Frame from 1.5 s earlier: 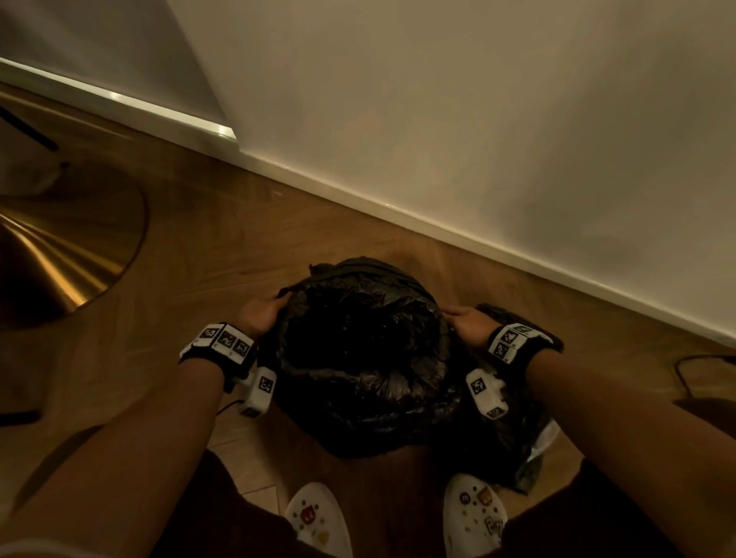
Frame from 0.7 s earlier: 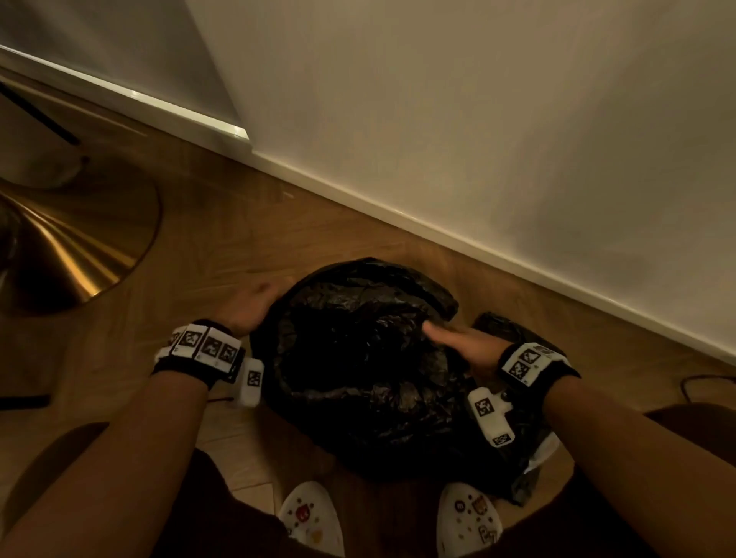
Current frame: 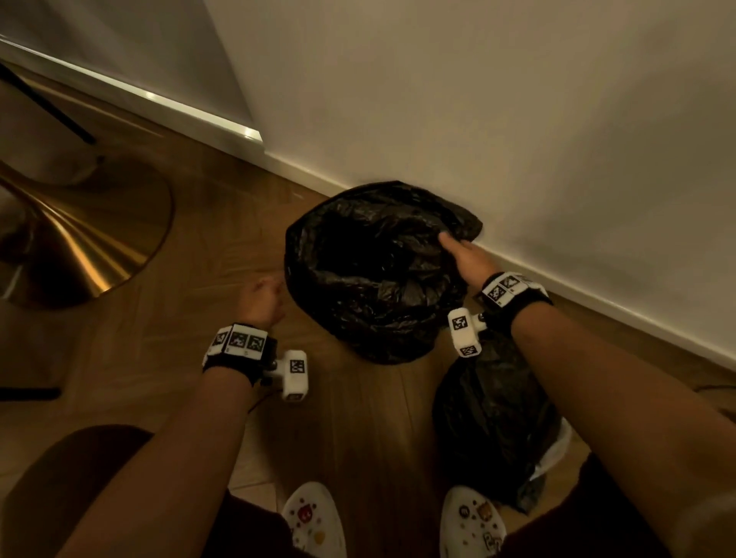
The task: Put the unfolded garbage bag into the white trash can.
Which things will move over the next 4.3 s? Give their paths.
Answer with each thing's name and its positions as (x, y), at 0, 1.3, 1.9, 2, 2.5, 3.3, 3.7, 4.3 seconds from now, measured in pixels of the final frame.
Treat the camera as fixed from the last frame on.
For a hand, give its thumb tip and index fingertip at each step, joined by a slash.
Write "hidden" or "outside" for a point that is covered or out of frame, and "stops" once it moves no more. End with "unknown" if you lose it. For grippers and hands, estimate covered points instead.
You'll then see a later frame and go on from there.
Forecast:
black garbage bag: (377, 267) (383, 268) (384, 265) (384, 266) (387, 256) (391, 252) stops
left hand: (283, 280)/(286, 283) (324, 306)/(339, 306) (338, 311)/(344, 310) (342, 308)/(350, 309) (333, 284)/(341, 292) (330, 292)/(332, 292) (354, 283)/(355, 285) (338, 292)/(340, 290)
right hand: (440, 229)/(443, 249) (415, 316)/(404, 322) (409, 329)/(400, 316) (406, 327)/(409, 324) (429, 318)/(426, 319) (440, 299)/(427, 304) (396, 298)/(402, 305) (421, 309)/(419, 305)

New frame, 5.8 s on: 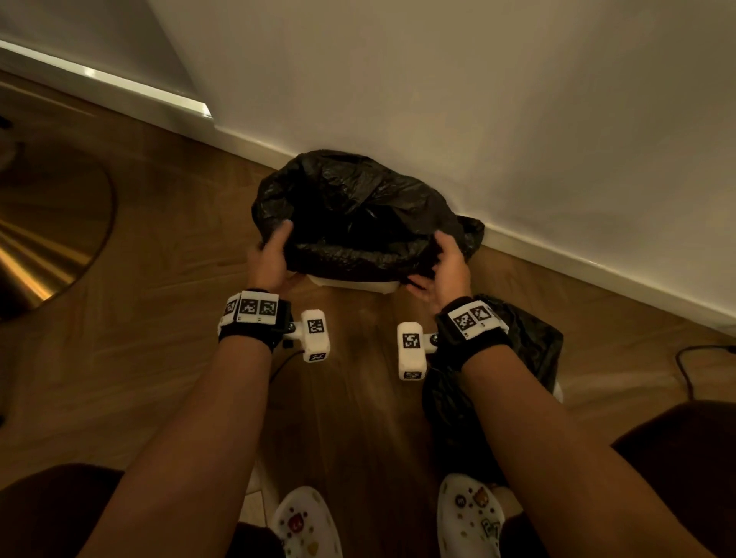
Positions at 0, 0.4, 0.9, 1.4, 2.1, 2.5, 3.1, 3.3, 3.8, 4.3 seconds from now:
black garbage bag: (360, 216) (353, 222) (340, 308) (337, 303) (341, 299) (336, 297) stops
white trash can: (354, 283) (353, 330) (352, 387) (349, 379) (349, 374) (348, 369) stops
left hand: (291, 223)/(290, 231) (283, 266)/(287, 262) (279, 300)/(282, 312) (267, 304)/(263, 299) (288, 335)/(305, 313) (281, 334)/(290, 321) (281, 334)/(281, 309) (271, 330)/(274, 294) (271, 330)/(268, 301) (273, 318)/(280, 318)
right hand: (435, 233)/(426, 245) (415, 245)/(419, 237) (399, 287)/(403, 290) (412, 287)/(410, 270) (392, 316)/(382, 295) (387, 297)/(384, 296) (393, 307)/(385, 293) (400, 302)/(390, 273) (403, 289)/(398, 285) (403, 283)/(401, 287)

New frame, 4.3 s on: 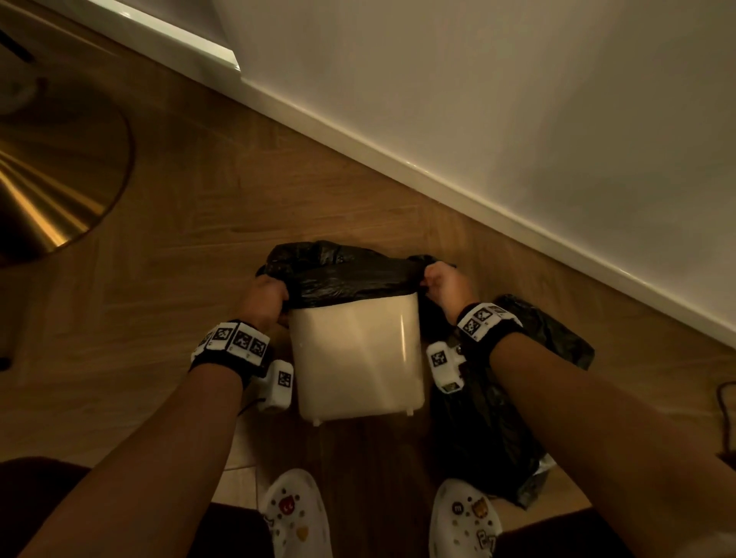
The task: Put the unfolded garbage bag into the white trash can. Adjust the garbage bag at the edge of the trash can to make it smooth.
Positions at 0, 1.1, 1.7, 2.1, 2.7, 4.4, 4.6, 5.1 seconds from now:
black garbage bag: (348, 275) (350, 295) (332, 191) (347, 234) (366, 285) (361, 288) (362, 286) (355, 303)
white trash can: (358, 354) (365, 376) hidden hidden (335, 223) (316, 246) (307, 249) (329, 241)
left hand: (283, 294)/(290, 295) (293, 293)/(300, 302) (263, 244)/(254, 197) (272, 267)/(281, 261) (301, 294)/(320, 299) (339, 295)/(337, 288) (354, 292)/(342, 304) (350, 293)/(337, 311)
right hand: (427, 274)/(424, 278) (405, 270)/(406, 293) (419, 229)/(432, 188) (410, 232)/(415, 212) (419, 308)/(418, 304) (370, 279)/(373, 287) (378, 280)/(374, 258) (357, 304)/(348, 279)

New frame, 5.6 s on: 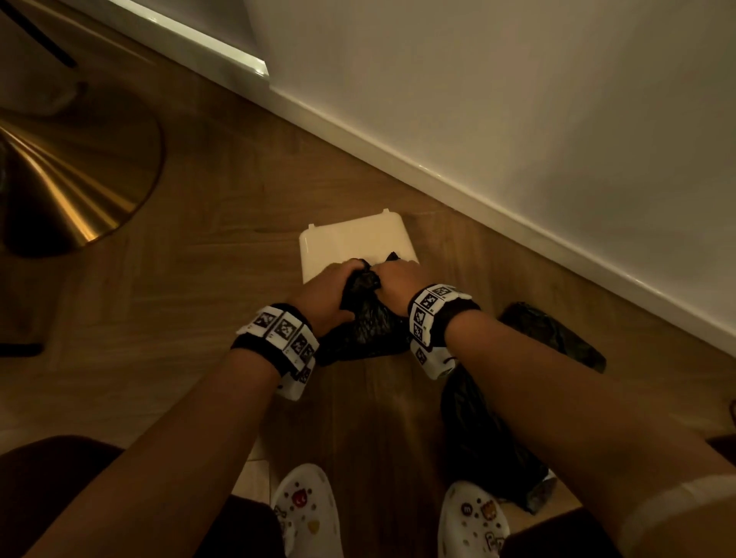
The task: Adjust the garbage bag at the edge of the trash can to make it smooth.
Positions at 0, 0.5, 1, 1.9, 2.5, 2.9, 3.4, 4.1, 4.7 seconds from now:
black garbage bag: (366, 313) (373, 311) (372, 317) (374, 324) (382, 323) (380, 324) (382, 322) (374, 302) (397, 280)
left hand: (353, 317)/(362, 269) (352, 300)/(353, 307) (367, 334)/(361, 284) (357, 329)/(359, 300) (357, 313)/(358, 307) (351, 312)/(347, 327) (350, 331)/(344, 312) (314, 312)/(330, 269) (328, 259)/(322, 216)
right hand: (375, 281)/(373, 282) (384, 316)/(381, 271) (382, 284)/(381, 281) (370, 297)/(381, 299) (416, 319)/(409, 288) (418, 305)/(414, 305) (412, 349)/(403, 292) (428, 299)/(407, 260) (468, 260)/(445, 248)

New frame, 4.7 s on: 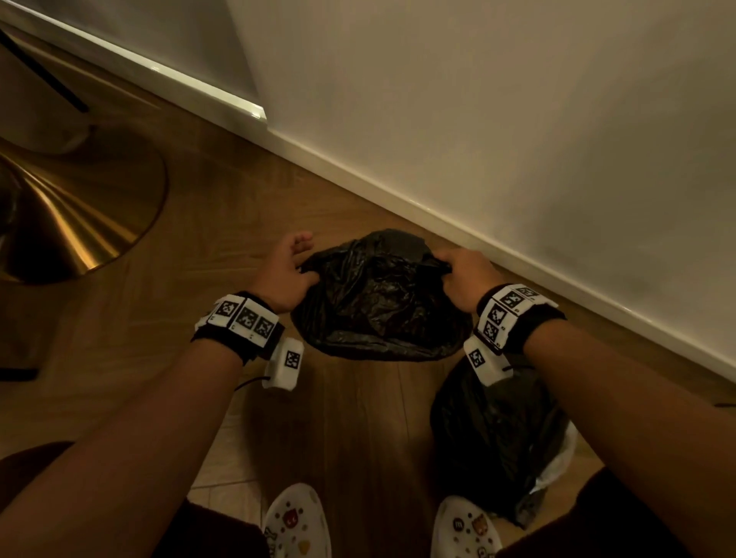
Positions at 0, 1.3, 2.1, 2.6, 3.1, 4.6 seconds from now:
black garbage bag: (382, 296) (375, 299) (378, 303) (378, 302) (376, 303) (388, 313)
left hand: (318, 277)/(313, 239) (318, 311)/(326, 291) (332, 295)/(327, 273) (330, 287)/(338, 275) (327, 285)/(337, 275) (341, 308)/(331, 292)
right hand: (446, 276)/(425, 267) (369, 301)/(374, 308) (383, 300)/(383, 303) (360, 298)/(363, 301) (360, 302)/(361, 314) (462, 281)/(453, 292)

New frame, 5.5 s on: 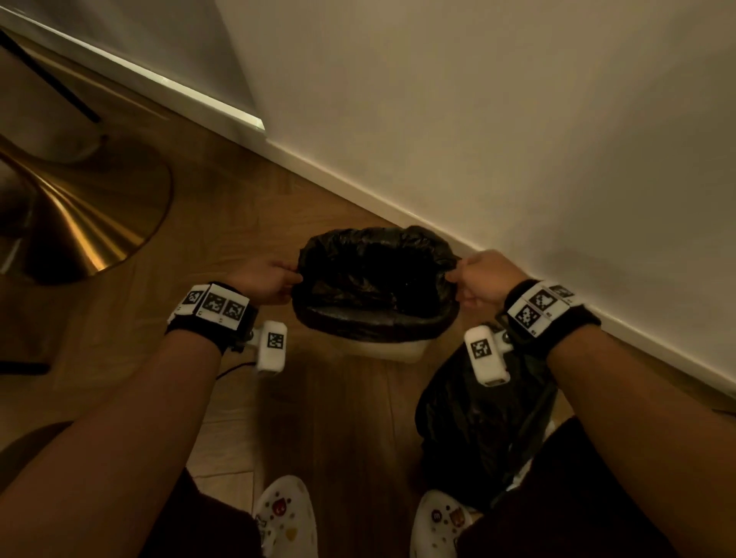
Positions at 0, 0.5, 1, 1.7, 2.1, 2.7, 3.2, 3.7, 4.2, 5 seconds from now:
black garbage bag: (375, 283) (343, 208) (266, 183) (198, 143) (187, 134) (183, 131) (177, 131) (181, 132) stops
white trash can: (389, 349) (349, 281) (263, 250) (184, 207) (178, 195) (172, 180) (170, 182) (174, 181) (178, 184) (181, 185)
left hand: (299, 279)/(307, 279) (257, 209)/(270, 199) (192, 174)/(204, 163) (132, 121)/(144, 114) (119, 120)/(130, 111) (123, 129)/(132, 111) (115, 129)/(126, 114) (116, 127)/(125, 113) (121, 127)/(131, 113) (124, 128)/(135, 116)
right hand: (446, 277)/(452, 283) (422, 204)/(424, 206) (337, 186)/(333, 189) (256, 152)/(259, 149) (246, 140)/(248, 138) (239, 140)/(231, 136) (232, 140)/(229, 139) (234, 138)/(240, 137) (236, 143)/(241, 142) (234, 145)/(234, 144)

